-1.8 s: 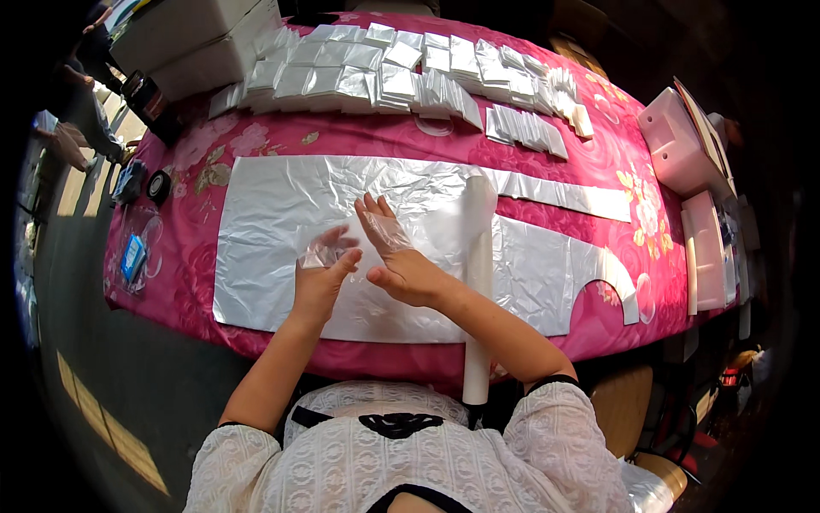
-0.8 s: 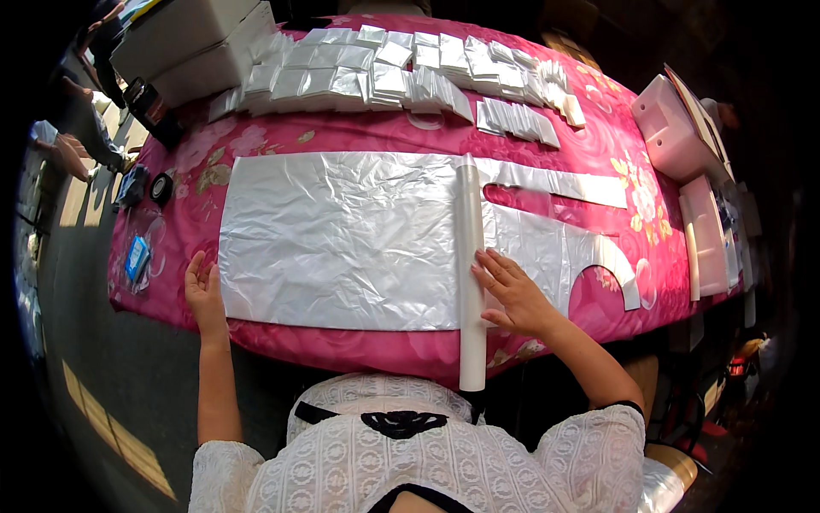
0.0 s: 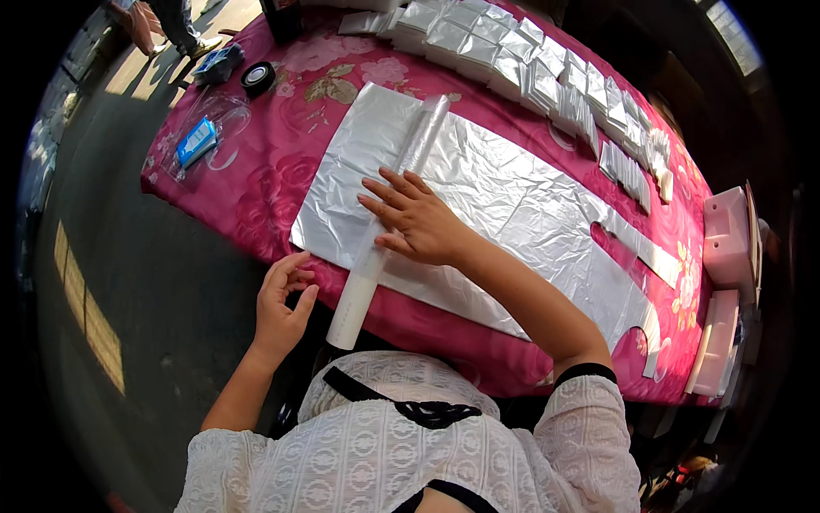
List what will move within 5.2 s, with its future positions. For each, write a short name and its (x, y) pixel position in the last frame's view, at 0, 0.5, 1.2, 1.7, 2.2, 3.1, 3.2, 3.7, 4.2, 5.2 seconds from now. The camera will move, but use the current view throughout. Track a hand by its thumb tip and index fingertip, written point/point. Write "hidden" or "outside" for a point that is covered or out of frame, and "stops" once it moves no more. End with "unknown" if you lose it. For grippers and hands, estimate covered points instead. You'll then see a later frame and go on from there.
white plastic pipe: (387, 222) (352, 196) (496, 223) (426, 296) (418, 298) (500, 259) (507, 255) (506, 262) (546, 272) (536, 188)
thin white plastic apron: (391, 199) (370, 156) (520, 195) (452, 273) (458, 270) (505, 242) (519, 237) (512, 239) (503, 260) (495, 288)
left hand: (313, 288)/(305, 254) (340, 320)/(341, 287) (446, 304)/(456, 299) (381, 333)/(392, 353) (377, 354)/(384, 347) (470, 291)/(495, 244) (469, 326)/(500, 278) (466, 364)/(489, 308) (454, 352)/(486, 309) (454, 346)/(480, 334)
right hand: (375, 239)/(363, 198) (346, 167)/(379, 136) (490, 221)/(475, 194) (562, 191)/(557, 187) (508, 225)/(506, 232) (554, 190)/(555, 199) (550, 188)/(551, 196) (515, 273)/(521, 245) (556, 296)/(565, 267) (499, 322)/(493, 292)

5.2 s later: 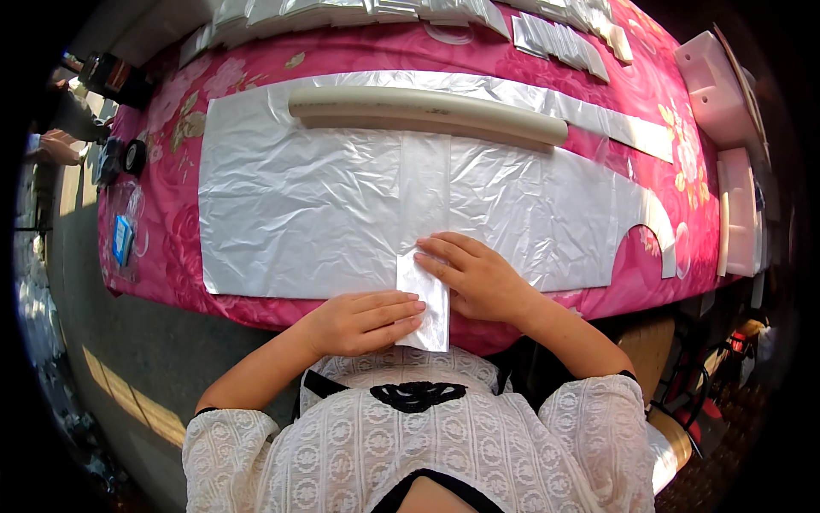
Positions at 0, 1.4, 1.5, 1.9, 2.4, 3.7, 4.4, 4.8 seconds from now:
thin white plastic apron: (424, 250) (430, 191) (429, 192) (421, 241) (413, 207) (419, 293) (587, 71) (586, 58)
left hand: (398, 333)/(419, 313) (410, 243)/(424, 202) (409, 239)/(425, 204) (402, 281)/(415, 252) (400, 233)/(376, 188) (410, 324)/(422, 264) (432, 198)/(431, 125) (528, 47)/(502, 27)
right hand: (448, 284)/(422, 256) (459, 215)/(437, 181) (463, 212)/(438, 181) (446, 258)/(429, 246) (433, 211)/(444, 223) (457, 288)/(459, 273) (586, 89)/(588, 83) (587, 69)/(590, 61)

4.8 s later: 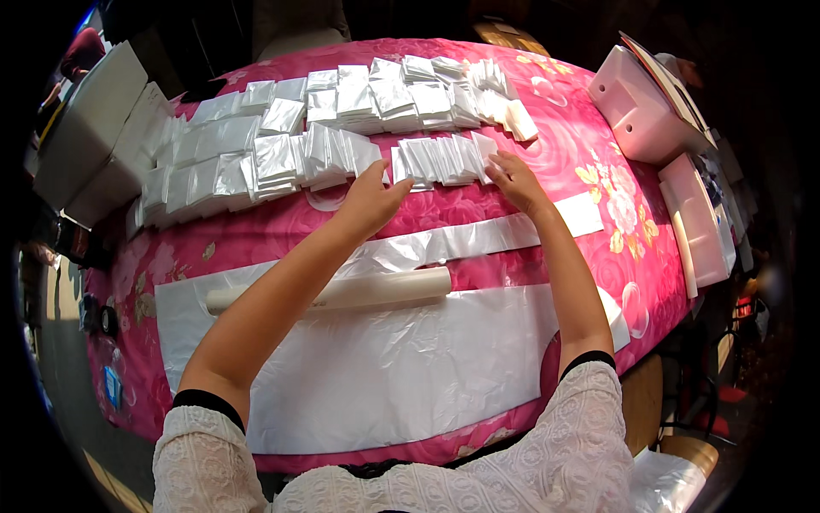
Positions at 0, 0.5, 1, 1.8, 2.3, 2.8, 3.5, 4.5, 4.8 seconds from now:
white plastic pipe: (331, 294) (331, 294) (331, 294) (331, 294) (331, 294) (331, 294) (328, 295) (488, 348) (403, 378)
bunch of folded white plastic aprons: (442, 160) (423, 155) (383, 318) (386, 352) (409, 151) (388, 145) stops
left hand: (408, 184)/(385, 164) (436, 151)/(423, 166) (397, 340)/(363, 279) (401, 377)/(350, 317) (412, 148)/(386, 142) (400, 155)/(361, 117) (307, 377)/(287, 331) (398, 409)/(378, 360) (417, 403)/(394, 351)
right hand: (489, 167)/(493, 154) (441, 163)/(453, 140) (389, 344)/(410, 271) (389, 383)/(381, 338) (412, 151)/(405, 154) (385, 192)/(403, 131) (388, 320)/(376, 278) (501, 408)/(513, 371) (444, 401)/(449, 370)

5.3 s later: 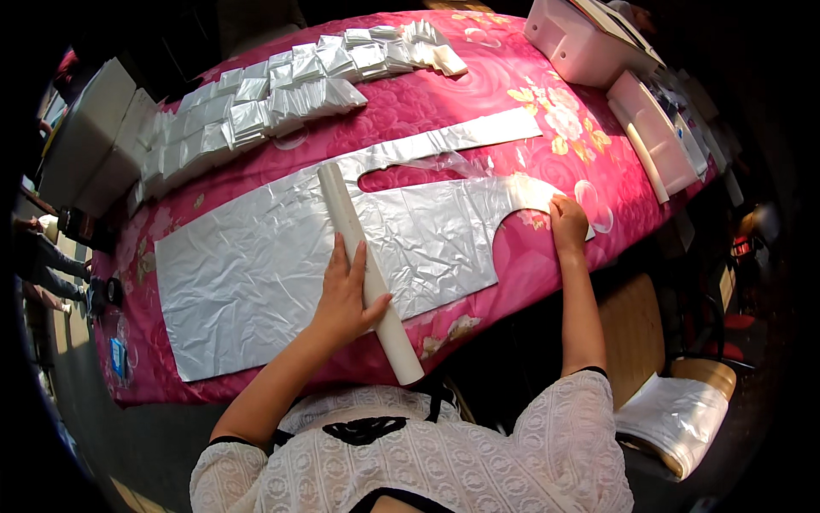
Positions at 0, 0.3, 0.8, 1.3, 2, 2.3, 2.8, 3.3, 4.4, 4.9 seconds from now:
white plastic pipe: (364, 272) (367, 271) (369, 269) (377, 270) (368, 270) (368, 270) (368, 270) (368, 270) (217, 328) (187, 335)
thin white plastic apron: (333, 256) (329, 259) (311, 265) (298, 267) (304, 263) (306, 264) (289, 258) (256, 273) (207, 309) (177, 303)
right hand: (552, 205)/(554, 201) (457, 244)/(461, 238) (398, 363)/(418, 344) (399, 375)/(414, 369) (353, 197)/(356, 221) (418, 132)/(411, 131) (203, 256)/(208, 235) (292, 329)/(267, 293) (228, 330)/(203, 308) (171, 316)/(174, 274)

